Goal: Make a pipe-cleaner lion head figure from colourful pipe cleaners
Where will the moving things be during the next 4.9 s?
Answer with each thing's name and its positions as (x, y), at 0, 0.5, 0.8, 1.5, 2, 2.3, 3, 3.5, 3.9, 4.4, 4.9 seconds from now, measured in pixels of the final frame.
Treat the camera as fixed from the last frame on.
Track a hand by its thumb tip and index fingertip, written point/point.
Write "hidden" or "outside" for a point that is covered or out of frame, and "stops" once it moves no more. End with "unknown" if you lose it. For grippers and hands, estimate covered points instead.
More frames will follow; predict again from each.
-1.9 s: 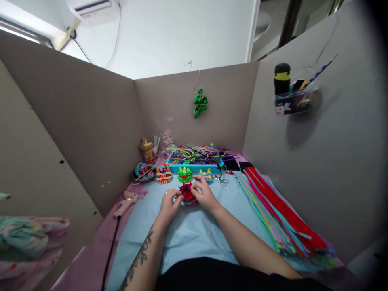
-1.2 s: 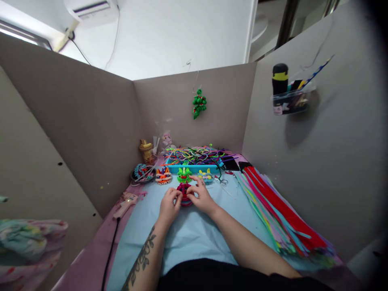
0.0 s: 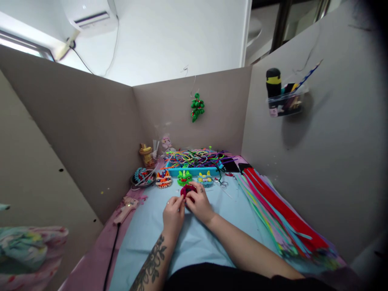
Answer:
left hand: (184, 202)/(186, 195) (184, 199)/(186, 200) (184, 200)/(185, 198) (183, 200)/(184, 202) (179, 195)/(181, 200) (179, 195)/(181, 198) (184, 197)/(178, 193) (182, 202)/(179, 194) (179, 199)/(181, 200) stops

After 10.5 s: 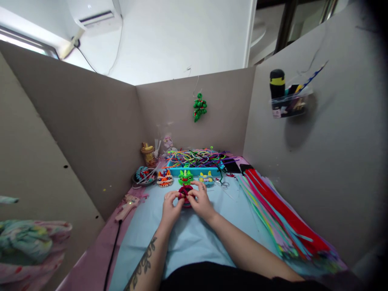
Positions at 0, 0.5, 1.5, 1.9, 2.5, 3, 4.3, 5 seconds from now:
left hand: (183, 198)/(183, 198) (181, 197)/(184, 195) (180, 198)/(181, 194) (183, 197)/(185, 197) (186, 199)/(187, 198) (185, 198)/(187, 199) (181, 195)/(183, 198) (186, 191)/(185, 195)

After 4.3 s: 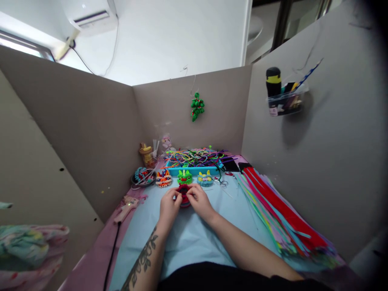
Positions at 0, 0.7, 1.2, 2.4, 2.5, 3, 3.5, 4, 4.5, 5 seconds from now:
dark red pipe-cleaner lion head: (184, 196) (188, 197) (191, 200) (193, 200) (192, 200) (189, 200) (189, 201) stops
left hand: (180, 195)/(182, 198) (185, 191)/(184, 195) (189, 193)/(189, 196) (183, 193)/(186, 192) (185, 198)/(187, 195) (186, 199)/(186, 203) (185, 197)/(186, 201) (186, 197)/(186, 202) (181, 196)/(183, 195) (182, 199)/(184, 201)
right hand: (189, 194)/(187, 197) (189, 195)/(186, 197) (187, 196)/(190, 198) (192, 197)/(191, 200) (193, 197)/(191, 200) (189, 200)/(187, 202) (192, 197)/(193, 201) (191, 198)/(193, 203) (190, 201)/(190, 204) (189, 201)/(189, 204)

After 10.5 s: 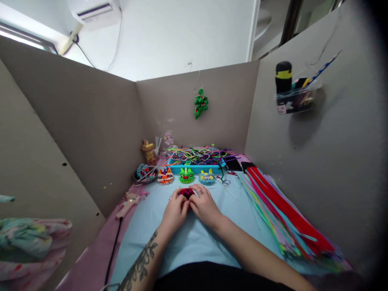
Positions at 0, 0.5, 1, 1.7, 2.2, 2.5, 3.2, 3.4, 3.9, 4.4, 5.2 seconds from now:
left hand: (187, 202)/(189, 203) (187, 206)/(191, 207) (186, 204)/(189, 205) (185, 205)/(188, 206) (186, 204)/(189, 206) (187, 202)/(189, 205) (191, 206)/(194, 208) (192, 206)/(194, 206) (189, 203)/(192, 204) (189, 200)/(194, 201) (192, 199)/(195, 196)
right hand: (191, 201)/(187, 201) (194, 210)/(190, 210) (191, 208)/(189, 208) (192, 207)/(188, 206) (193, 206)/(189, 207) (192, 205)/(190, 208) (196, 200)/(191, 194) (195, 200)/(190, 198) (197, 197)/(192, 200) (196, 198)/(192, 202) (198, 197)/(195, 199)

